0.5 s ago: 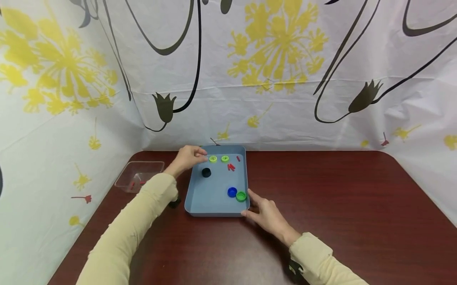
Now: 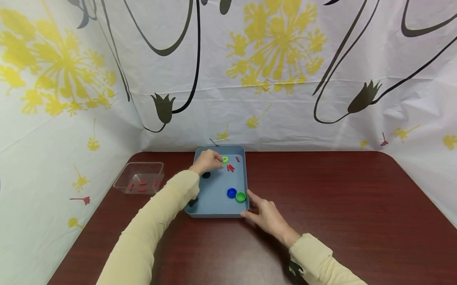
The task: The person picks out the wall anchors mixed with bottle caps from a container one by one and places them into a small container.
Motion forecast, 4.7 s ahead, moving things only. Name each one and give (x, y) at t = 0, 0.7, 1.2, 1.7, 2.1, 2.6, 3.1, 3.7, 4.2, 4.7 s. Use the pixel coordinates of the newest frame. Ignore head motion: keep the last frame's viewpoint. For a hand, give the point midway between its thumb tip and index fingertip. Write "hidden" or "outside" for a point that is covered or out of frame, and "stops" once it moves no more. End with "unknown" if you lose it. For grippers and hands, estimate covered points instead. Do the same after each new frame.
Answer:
red wall anchor: (228, 169) (228, 169) (228, 168) (228, 167) (222, 162) (207, 161) (170, 163) (150, 171) hidden hidden
left hand: (227, 164) (232, 168) (232, 169) (231, 170) (228, 166) (213, 162) (177, 164) (157, 173) (160, 170) (209, 162)

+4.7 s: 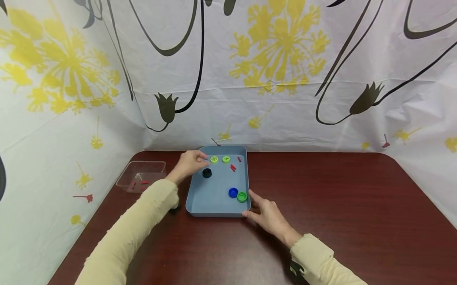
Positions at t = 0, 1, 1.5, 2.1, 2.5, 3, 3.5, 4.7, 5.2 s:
red wall anchor: (233, 169) (233, 169) (232, 168) (229, 167) (224, 163) (204, 162) (164, 162) hidden hidden
left hand: (211, 162) (237, 171) (237, 169) (234, 172) (231, 166) (210, 162) (170, 162) (162, 165) (200, 160)

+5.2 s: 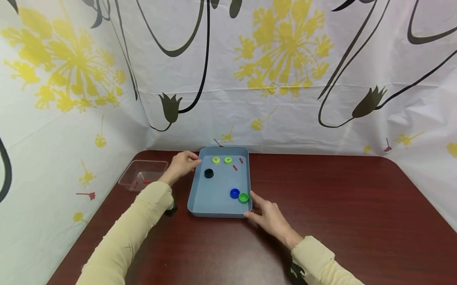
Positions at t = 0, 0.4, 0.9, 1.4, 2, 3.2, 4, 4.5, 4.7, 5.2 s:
red wall anchor: (235, 168) (235, 168) (235, 168) (235, 168) (235, 167) (231, 165) (215, 162) (190, 164) (179, 164) (155, 168)
left hand: (202, 160) (221, 162) (234, 164) (239, 169) (239, 168) (238, 167) (221, 164) (195, 163) (185, 163) (163, 168)

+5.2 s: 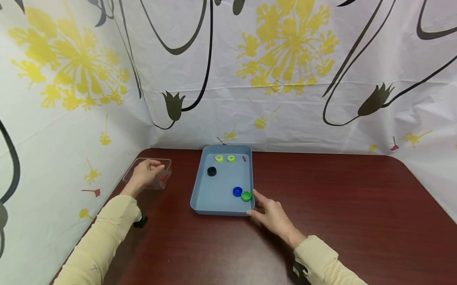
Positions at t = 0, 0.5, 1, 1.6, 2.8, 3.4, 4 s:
left hand: (166, 166) (161, 168) (176, 161) (216, 153) (246, 159) stops

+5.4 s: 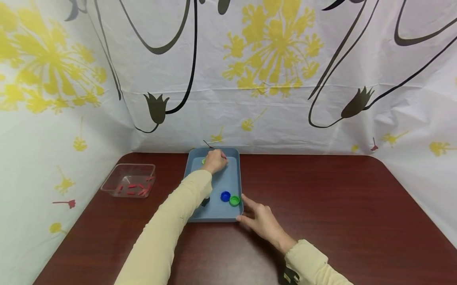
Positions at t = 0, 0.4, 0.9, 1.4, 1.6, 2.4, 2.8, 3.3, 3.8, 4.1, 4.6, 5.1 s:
red wall anchor: (224, 158) (216, 158) (196, 161) (175, 165) (168, 165) (136, 176) (133, 181) hidden hidden hidden hidden hidden
left hand: (230, 159) (222, 159) (202, 161) (181, 163) (173, 163) (142, 175) (139, 179) (141, 176) (185, 167) (239, 167) (273, 172) unknown
right hand: (243, 206) (243, 206) (243, 205) (243, 205) (243, 205) (243, 205) (243, 205) (243, 205) (269, 196) (291, 185) (303, 181) (302, 177)

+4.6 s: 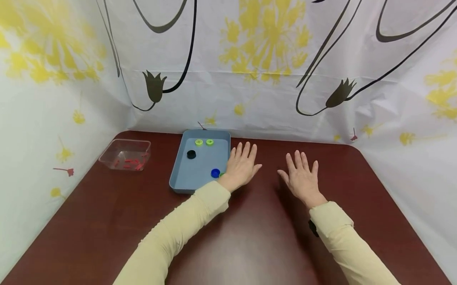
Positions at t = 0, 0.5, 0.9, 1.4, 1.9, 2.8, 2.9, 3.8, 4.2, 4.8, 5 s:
blue plastic tray: (201, 162) (201, 162) (201, 162) (201, 162) (201, 162) (201, 162) (199, 163) (230, 166) (231, 189) (239, 192) (241, 192)
small clear plastic container: (126, 154) (126, 154) (126, 154) (126, 154) (126, 154) (126, 154) (126, 154) (146, 141) (212, 149) (253, 179) (245, 160)

